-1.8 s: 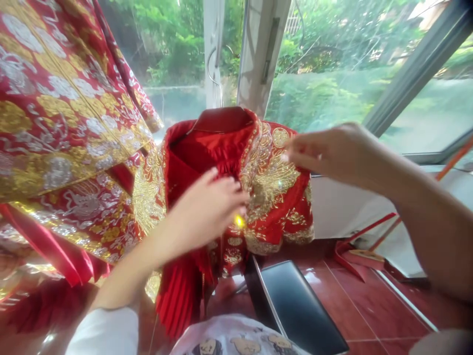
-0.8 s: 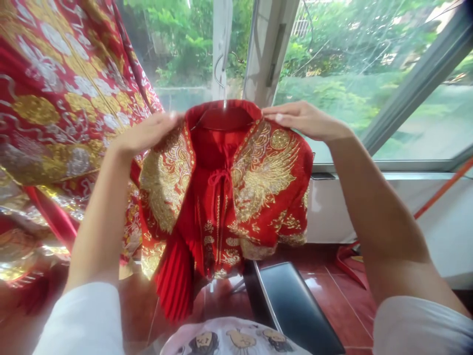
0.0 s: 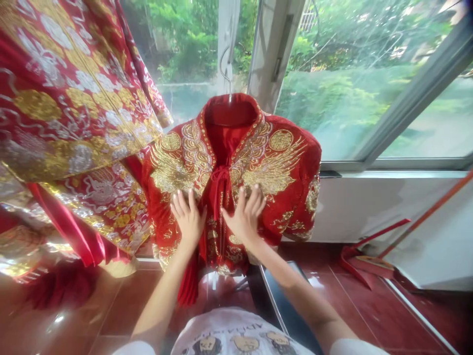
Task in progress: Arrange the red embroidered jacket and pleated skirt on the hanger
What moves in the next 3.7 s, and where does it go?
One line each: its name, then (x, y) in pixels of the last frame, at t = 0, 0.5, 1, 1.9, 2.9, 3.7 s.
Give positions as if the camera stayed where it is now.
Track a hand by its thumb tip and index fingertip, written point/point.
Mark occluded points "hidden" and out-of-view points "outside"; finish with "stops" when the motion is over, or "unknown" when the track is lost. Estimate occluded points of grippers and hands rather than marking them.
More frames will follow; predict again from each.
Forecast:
red jacket with gold embroidery: (233, 182) (239, 182) (230, 188) (225, 186) (228, 184) (227, 191)
left hand: (205, 205)/(189, 190) (193, 217)/(192, 225) (218, 209)/(218, 218) (226, 226)/(230, 227) unknown
right hand: (230, 203)/(244, 183) (239, 219)/(244, 232) (226, 214)/(232, 225) (229, 220)/(240, 229) (216, 201)/(220, 208) (235, 252)/(241, 248)

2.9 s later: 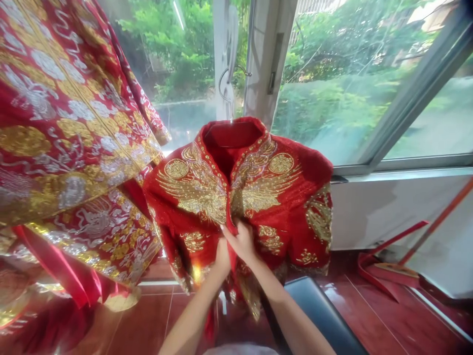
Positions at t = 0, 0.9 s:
right hand: (223, 227)/(228, 233) (249, 281)/(254, 273)

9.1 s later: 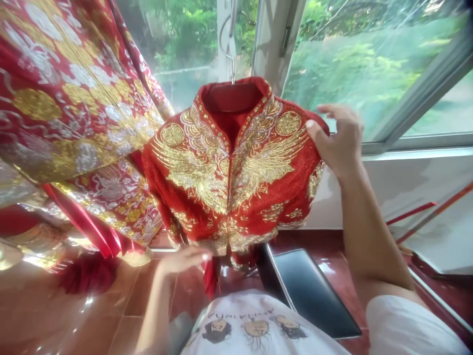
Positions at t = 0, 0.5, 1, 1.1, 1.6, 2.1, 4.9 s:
red jacket with gold embroidery: (231, 177) (234, 174) (239, 172) (240, 171) (237, 171) (239, 170) hidden
left hand: (205, 246)/(202, 245) (158, 138)/(162, 142) (170, 148)/(160, 144) (168, 147)/(163, 147) (162, 148)/(162, 150) (162, 149)/(161, 150) (170, 201)/(170, 198)
right hand: (309, 125)/(312, 112) (321, 119)/(300, 125) unknown

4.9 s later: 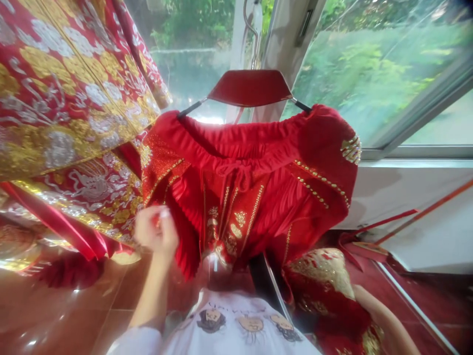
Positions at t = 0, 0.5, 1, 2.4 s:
left hand: (164, 208)/(164, 204) (218, 199)/(222, 199) (225, 218)/(228, 209) (227, 189)/(231, 190)

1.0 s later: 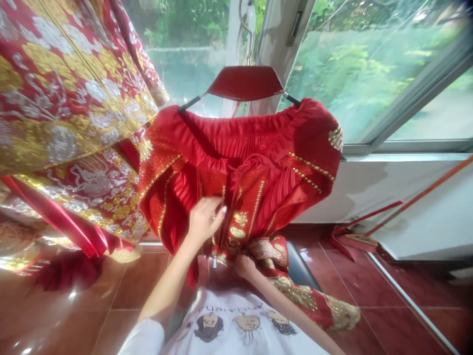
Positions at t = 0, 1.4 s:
left hand: (224, 209)/(227, 201) (225, 180)/(229, 181)

